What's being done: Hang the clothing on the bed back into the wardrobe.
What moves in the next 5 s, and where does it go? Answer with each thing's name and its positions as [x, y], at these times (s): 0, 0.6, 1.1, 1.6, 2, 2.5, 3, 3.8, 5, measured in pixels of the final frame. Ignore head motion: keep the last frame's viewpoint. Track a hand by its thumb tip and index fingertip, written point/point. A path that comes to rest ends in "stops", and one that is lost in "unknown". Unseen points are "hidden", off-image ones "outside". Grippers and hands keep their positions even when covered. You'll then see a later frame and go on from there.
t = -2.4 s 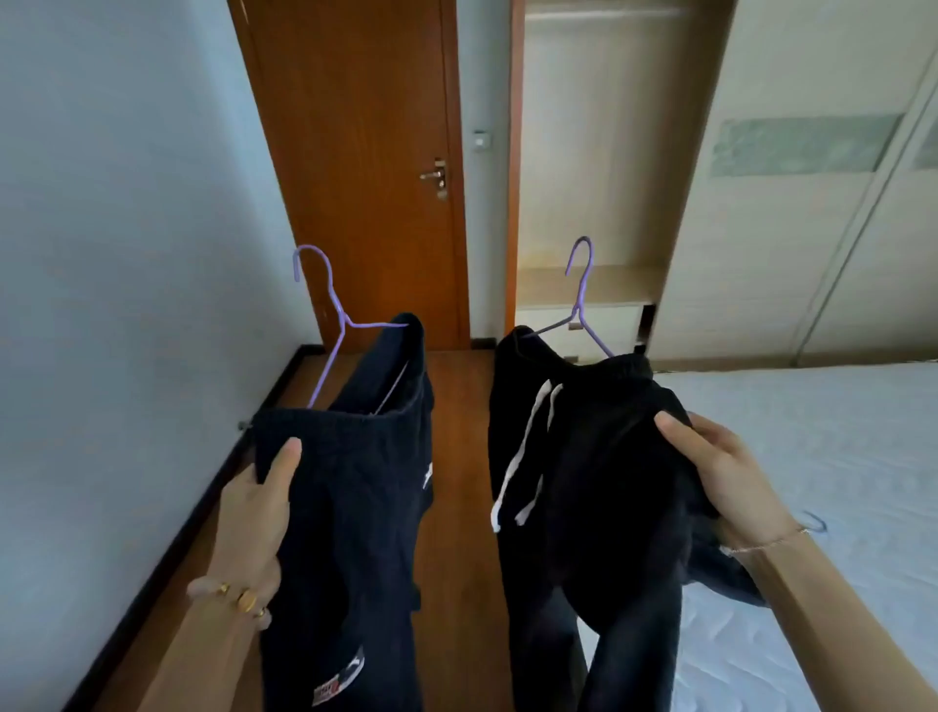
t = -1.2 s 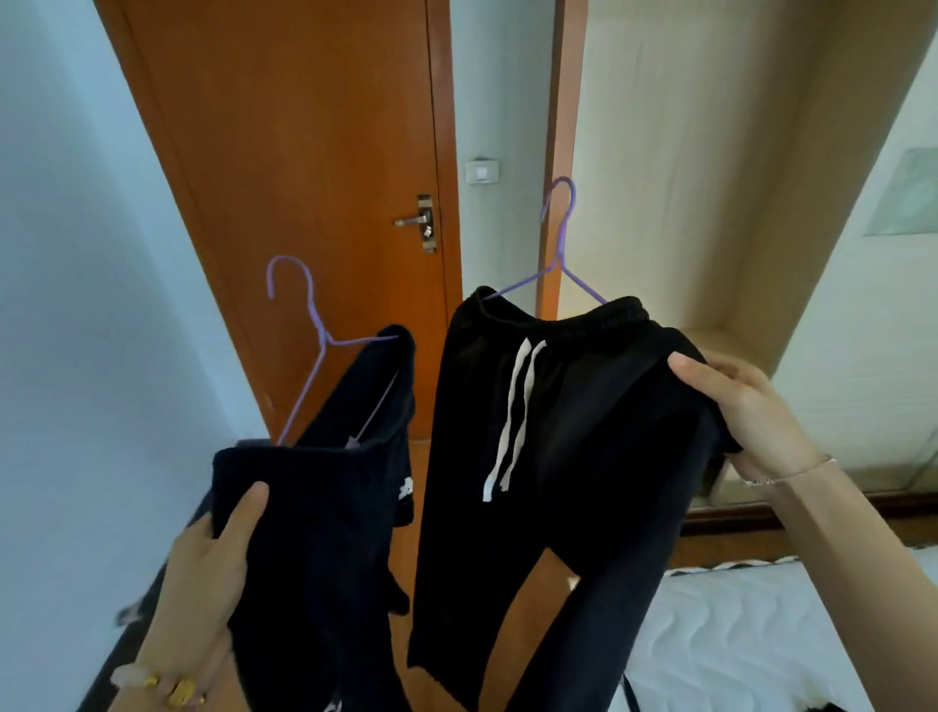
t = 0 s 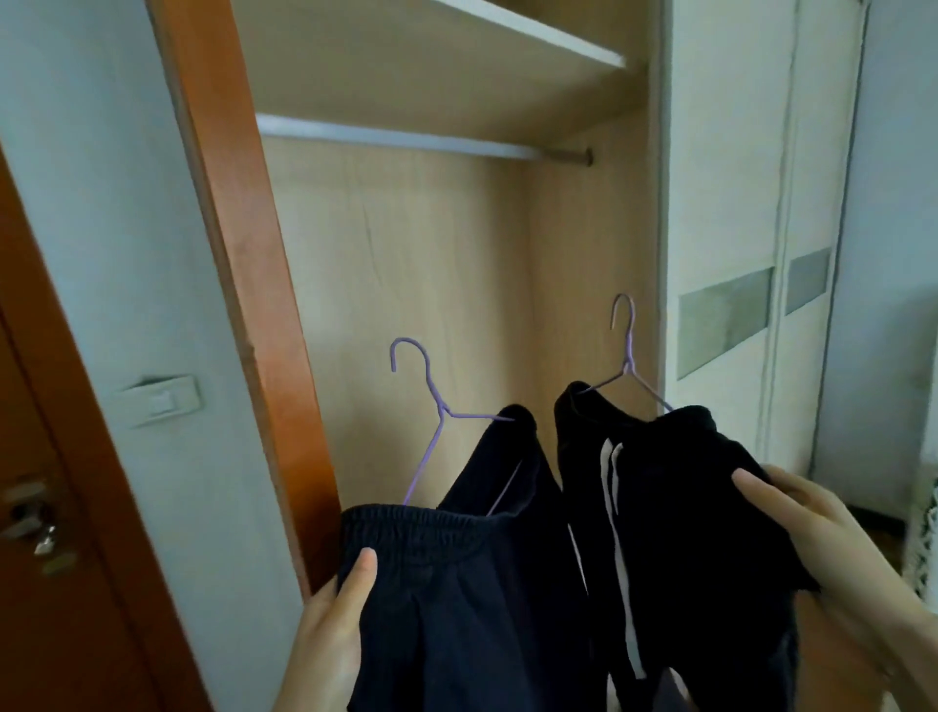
navy shorts on purple hanger: [462, 602] [400, 389] [322, 362] [346, 355] [360, 315] [356, 353] [337, 372] [368, 384] hidden
black drawstring pants on purple hanger: [689, 558] [544, 349] [497, 305] [487, 304] [496, 305] [503, 324] [505, 343] [513, 362] hidden
left hand: [376, 546]/[390, 542] [383, 296]/[398, 304] [328, 228]/[321, 253] [344, 228]/[330, 256] [336, 168]/[330, 193] [325, 217]/[317, 230] [319, 240]/[320, 243] [505, 668]/[510, 660] unknown
right hand: [732, 483]/[703, 484] [576, 278]/[561, 289] [544, 190]/[528, 200] [521, 186]/[509, 200] [513, 203]/[509, 215] [532, 210]/[531, 225] [537, 235]/[537, 236] [617, 587]/[612, 587] unknown

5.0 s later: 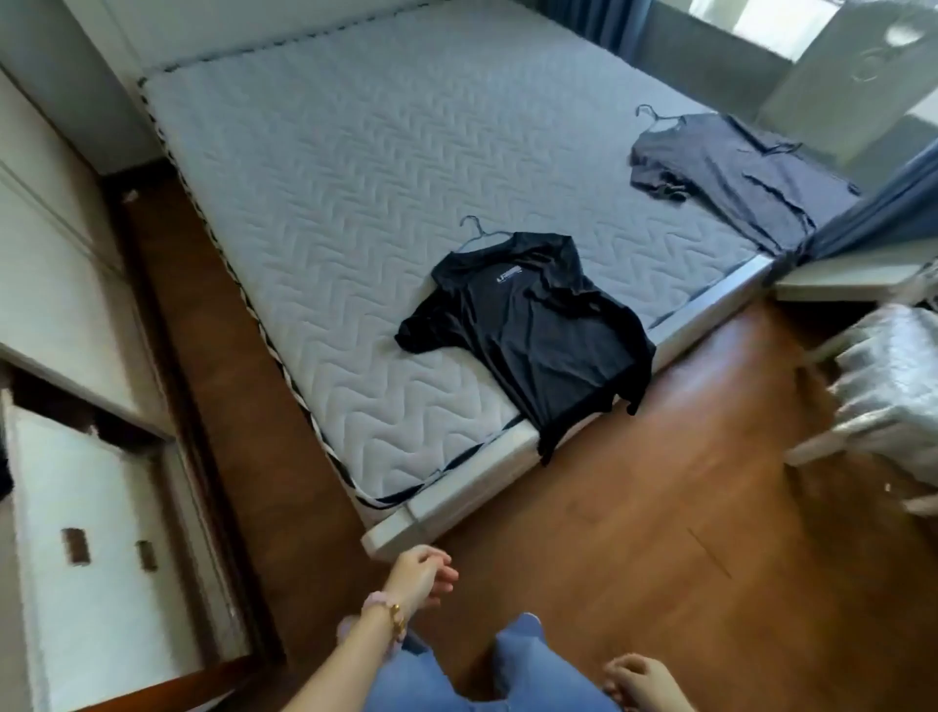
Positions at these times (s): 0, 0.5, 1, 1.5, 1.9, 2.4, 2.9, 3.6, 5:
black T-shirt on blue hanger: [539, 330] [539, 330] [539, 330] [539, 330] [539, 330] [512, 325] [520, 325] [657, 211] [640, 224]
gray T-shirt on blue hanger: [744, 176] [744, 176] [744, 176] [744, 176] [744, 176] [744, 176] [744, 176] [744, 176] [710, 172]
left hand: [436, 559]/[449, 566] [529, 551]/[539, 556] [650, 379]/[660, 381] [657, 305]/[668, 301] [574, 293]/[580, 285] [456, 272]/[443, 268] [476, 253]/[472, 264] [639, 141]/[638, 149] [614, 172]/[615, 174]
right hand: [608, 684]/[608, 695] [749, 595]/[742, 595] [814, 452]/[805, 446] [792, 326]/[793, 327] [681, 257]/[677, 258] [615, 249]/[610, 250] [638, 246]/[631, 249] [711, 190]/[708, 189] [674, 126]/[671, 122]

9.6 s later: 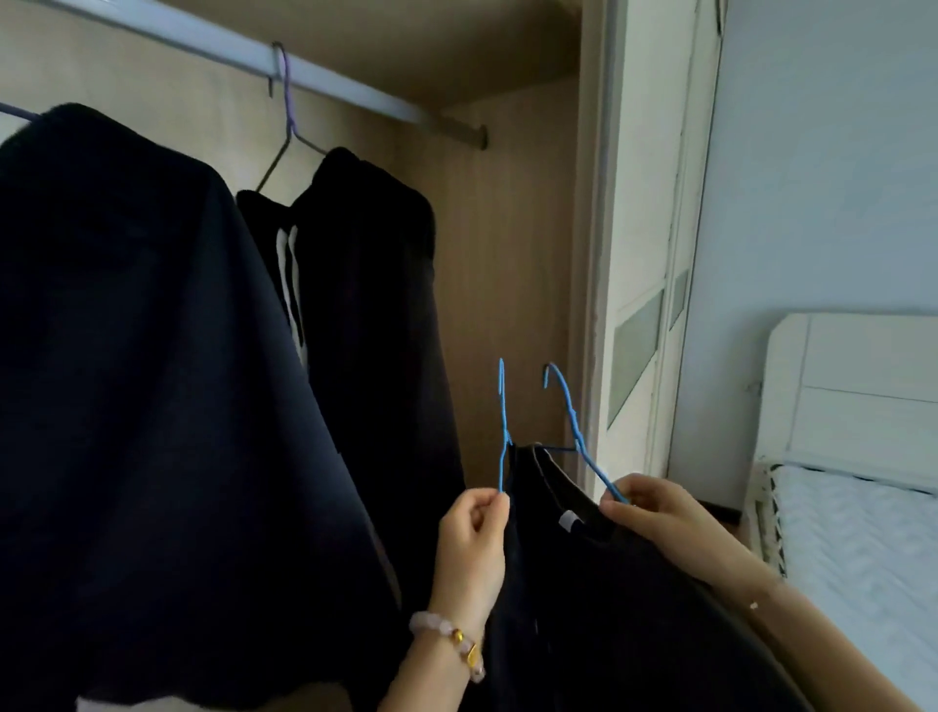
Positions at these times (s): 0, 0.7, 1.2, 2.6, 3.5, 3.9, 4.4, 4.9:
navy shorts on purple hanger: [154, 426] [154, 426] [154, 426] [154, 426] [65, 444] outside outside outside
black drawstring pants on purple hanger: [374, 360] [374, 360] [374, 360] [374, 360] [344, 349] [348, 338] [291, 361] [140, 408]
black T-shirt on blue hanger: [510, 617] [458, 423] [376, 342] [382, 346] [375, 339] stops
gray T-shirt on blue hanger: [638, 624] [515, 412] [423, 324] [434, 343] [406, 269] stops
left hand: [505, 491]/[516, 499] [458, 321]/[458, 307] [369, 187]/[379, 195] [420, 184]/[375, 168] [155, 136]/[11, 56] [22, 165]/outside outside outside
right hand: [595, 507]/[597, 516] [491, 313]/[494, 325] [427, 177]/[419, 190] [412, 199]/[406, 198] [269, 145]/[272, 170] [284, 175]/[296, 167] [237, 184]/[217, 179] [73, 163]/[35, 159]

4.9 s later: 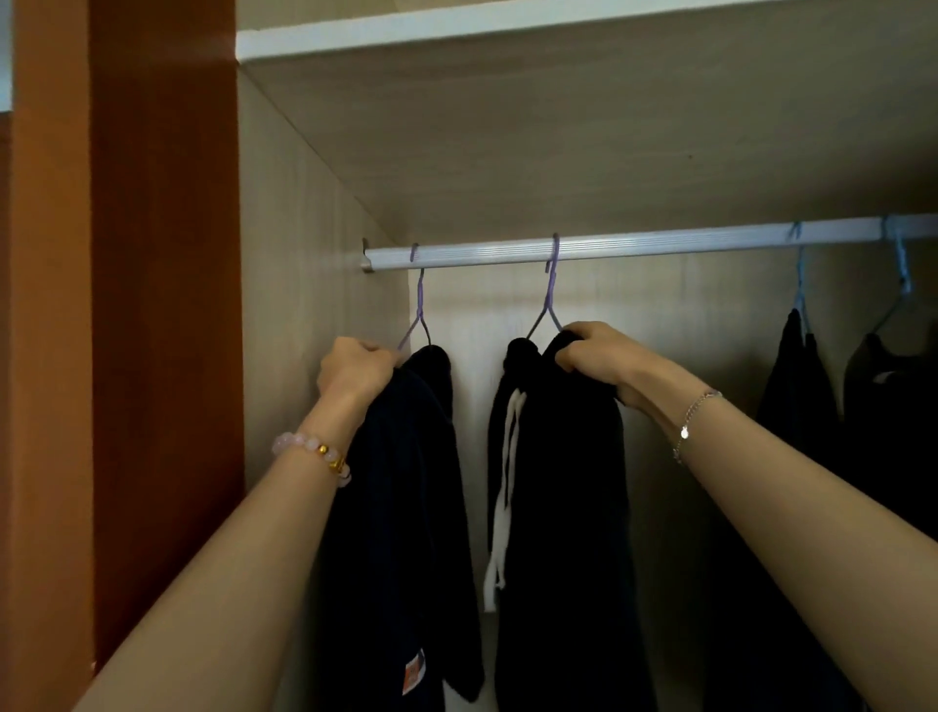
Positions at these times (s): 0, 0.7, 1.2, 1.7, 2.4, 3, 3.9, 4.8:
navy shorts on purple hanger: [403, 529] [405, 537] [431, 535] [539, 463] stops
black drawstring pants on purple hanger: [564, 529] [658, 542] [683, 524] [810, 438] stops
black T-shirt on blue hanger: [791, 514] [791, 514] [791, 514] [791, 514] [841, 532] [878, 524] [746, 512] [835, 505]
gray T-shirt on blue hanger: [894, 433] [894, 433] [894, 433] [894, 433] [914, 610] outside outside outside
left hand: [399, 354]/[398, 358] [400, 356]/[392, 361] [435, 347]/[428, 332] [922, 336]/[916, 286] [812, 349]/[782, 343] [859, 339]/[879, 329] [762, 343]/[750, 328] [824, 352]/[857, 337]
right hand: [562, 360]/[547, 357] [651, 349]/[625, 345] [678, 349]/[662, 338] outside outside outside outside outside

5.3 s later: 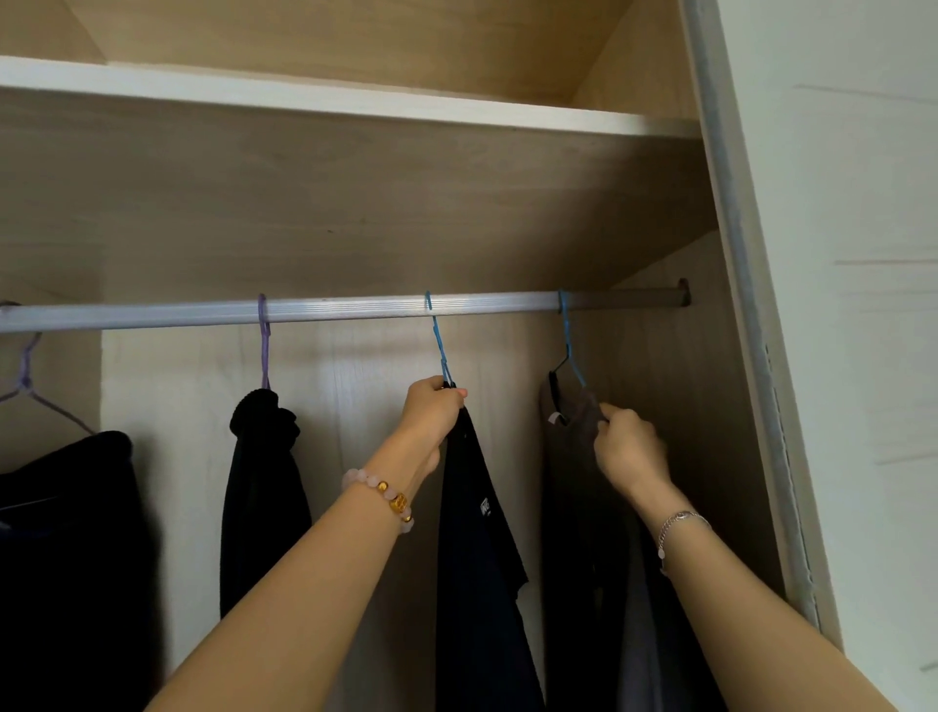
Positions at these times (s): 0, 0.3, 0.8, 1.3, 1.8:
black T-shirt on blue hanger: [484, 565] [475, 571] [435, 584] [449, 585] [463, 566]
gray T-shirt on blue hanger: [616, 565] [608, 564] [608, 582] [598, 585] [612, 591]
left hand: [462, 400]/[462, 388] [463, 407]/[456, 397] [447, 441]/[451, 408] [456, 503]/[441, 456] [290, 384]/[275, 339]
right hand: [607, 422]/[598, 412] [600, 415]/[596, 405] [602, 429]/[606, 404] [576, 440]/[595, 396] [570, 434]/[584, 393]

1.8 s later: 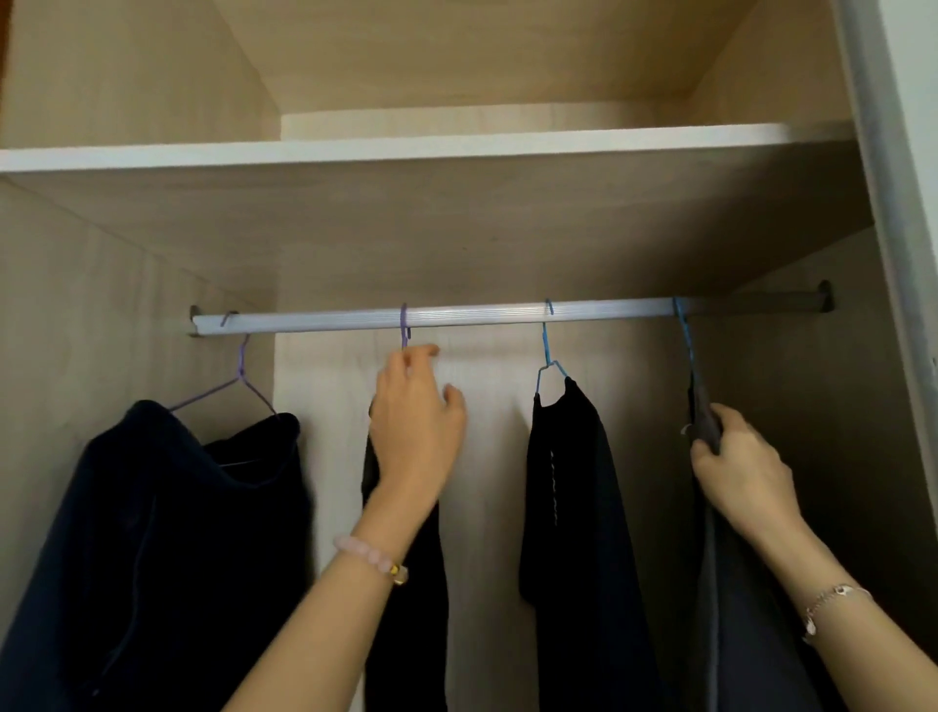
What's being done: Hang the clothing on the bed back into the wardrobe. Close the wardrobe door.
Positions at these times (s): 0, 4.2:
white sliding wardrobe door: [901, 176] [295, 680]
left hand: [445, 383]/[433, 346] outside
right hand: [695, 443]/[710, 403] outside

